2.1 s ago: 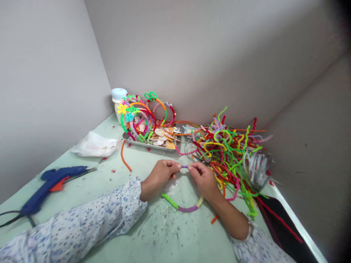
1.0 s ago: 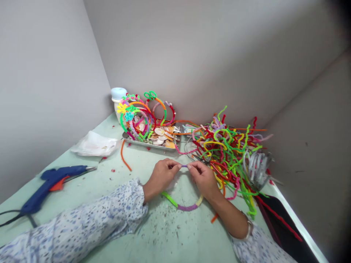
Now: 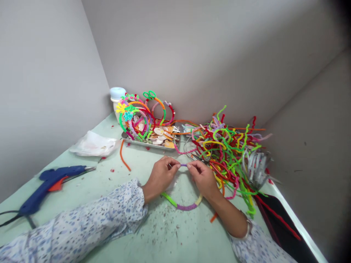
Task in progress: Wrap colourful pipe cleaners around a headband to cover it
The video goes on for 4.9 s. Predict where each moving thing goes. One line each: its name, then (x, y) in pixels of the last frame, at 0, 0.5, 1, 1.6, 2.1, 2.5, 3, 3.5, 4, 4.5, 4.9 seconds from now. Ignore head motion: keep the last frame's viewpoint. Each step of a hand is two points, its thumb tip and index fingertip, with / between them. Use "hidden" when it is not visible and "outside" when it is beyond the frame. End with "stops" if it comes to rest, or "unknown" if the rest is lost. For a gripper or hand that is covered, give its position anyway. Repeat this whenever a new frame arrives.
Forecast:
left hand: (179, 165)/(181, 166) (180, 165)/(181, 168) (183, 166)/(178, 174) (183, 165)/(177, 173) (182, 166)/(177, 174) (183, 169)/(180, 172) (182, 173)/(180, 171) (183, 169)/(179, 170) (182, 167)/(179, 169) stops

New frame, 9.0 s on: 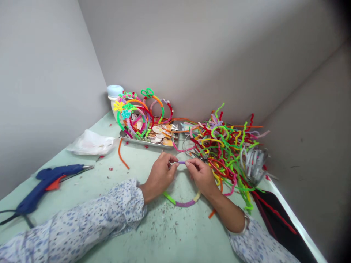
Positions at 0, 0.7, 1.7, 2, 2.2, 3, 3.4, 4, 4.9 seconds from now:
headband partly wrapped in pipe cleaners: (187, 188) (188, 188) (188, 189) (188, 188) (188, 187) (184, 168) (183, 155) stops
left hand: (177, 164)/(178, 163) (179, 163)/(178, 167) (180, 165)/(176, 172) (180, 165)/(177, 171) (179, 166)/(177, 169) (173, 154)/(173, 157) (168, 150)/(169, 150) (170, 149)/(170, 151) (169, 147)/(171, 154)
right hand: (188, 163)/(186, 166) (188, 164)/(186, 167) (188, 163)/(187, 167) (188, 163)/(187, 167) (188, 163)/(186, 166) (196, 157)/(189, 153) (200, 155)/(194, 153) (202, 154)/(198, 153) (200, 155)/(195, 154)

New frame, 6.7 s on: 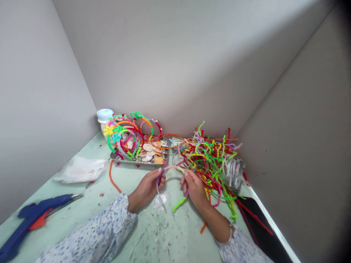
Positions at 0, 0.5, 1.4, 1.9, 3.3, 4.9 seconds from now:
headband partly wrapped in pipe cleaners: (172, 178) (171, 178) (172, 179) (176, 184) (177, 188) (179, 191)
tangled bunch of colourful pipe cleaners: (209, 161) (209, 161) (209, 161) (208, 157) (209, 153) (209, 151)
left hand: (162, 171)/(165, 175) (161, 169)/(166, 176) (163, 171)/(167, 177) (168, 176)/(171, 184) (168, 177)/(172, 185) (171, 179)/(172, 188)
right hand: (186, 173)/(181, 171) (185, 173)/(180, 172) (195, 166)/(192, 161) (216, 153)/(216, 149) (205, 154)/(199, 149) (206, 157)/(200, 151)

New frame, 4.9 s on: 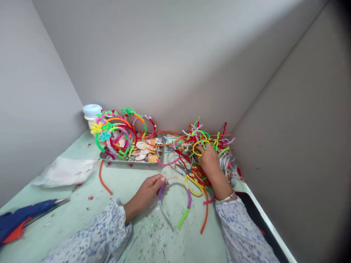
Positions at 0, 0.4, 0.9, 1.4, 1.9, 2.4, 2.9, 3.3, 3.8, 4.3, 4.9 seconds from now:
headband partly wrapped in pipe cleaners: (175, 191) (175, 191) (176, 191) (176, 192) (177, 195) (177, 195) (178, 194) (178, 200) stops
tangled bunch of colourful pipe cleaners: (204, 148) (203, 148) (210, 139) (222, 136) (232, 135) (238, 135) (234, 135) (212, 139) (202, 145) stops
left hand: (166, 178)/(167, 187) (167, 179)/(167, 189) (166, 179)/(167, 188) (166, 180)/(166, 187) (168, 182)/(168, 185) (168, 182)/(168, 185) (169, 183)/(169, 185) (172, 179)/(174, 178) (191, 155)/(190, 151) (187, 151)/(189, 155) (184, 144)/(186, 148)
right hand: (201, 154)/(196, 148) (201, 154)/(195, 150) (212, 141)/(211, 140) (228, 136)/(227, 137) (241, 135)/(242, 137) (247, 137)/(249, 140) (244, 137)/(246, 139) (217, 142)/(216, 141) (200, 153)/(198, 154) (199, 159)/(192, 151) (202, 155)/(199, 147)

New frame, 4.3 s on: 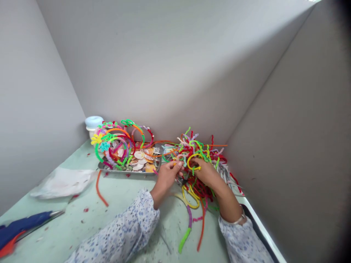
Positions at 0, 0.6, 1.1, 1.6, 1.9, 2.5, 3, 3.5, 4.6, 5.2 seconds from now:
tangled bunch of colourful pipe cleaners: (197, 156) (198, 154) (199, 153) (202, 151) (203, 154) (201, 164) stops
yellow-orange pipe cleaner: (181, 162) (183, 158) (185, 157) (187, 153) (167, 137) (180, 131) (184, 161) (185, 174) (190, 178) (190, 179)
left hand: (182, 162)/(184, 166) (179, 155)/(181, 159) (177, 154)/(179, 156) (178, 149)/(180, 149) (154, 135)/(158, 133) (156, 144)/(159, 140) (169, 190)/(171, 184) (168, 204)/(171, 200) (166, 200)/(167, 209) (166, 200)/(167, 208)
right hand: (195, 169)/(189, 162) (198, 165)/(195, 157) (197, 163)/(199, 158) (201, 162)/(204, 160) (201, 166)/(202, 158) (207, 166)/(202, 157) (177, 179)/(176, 181) (177, 192)/(176, 195) (170, 198)/(169, 195) (172, 196)/(171, 199)

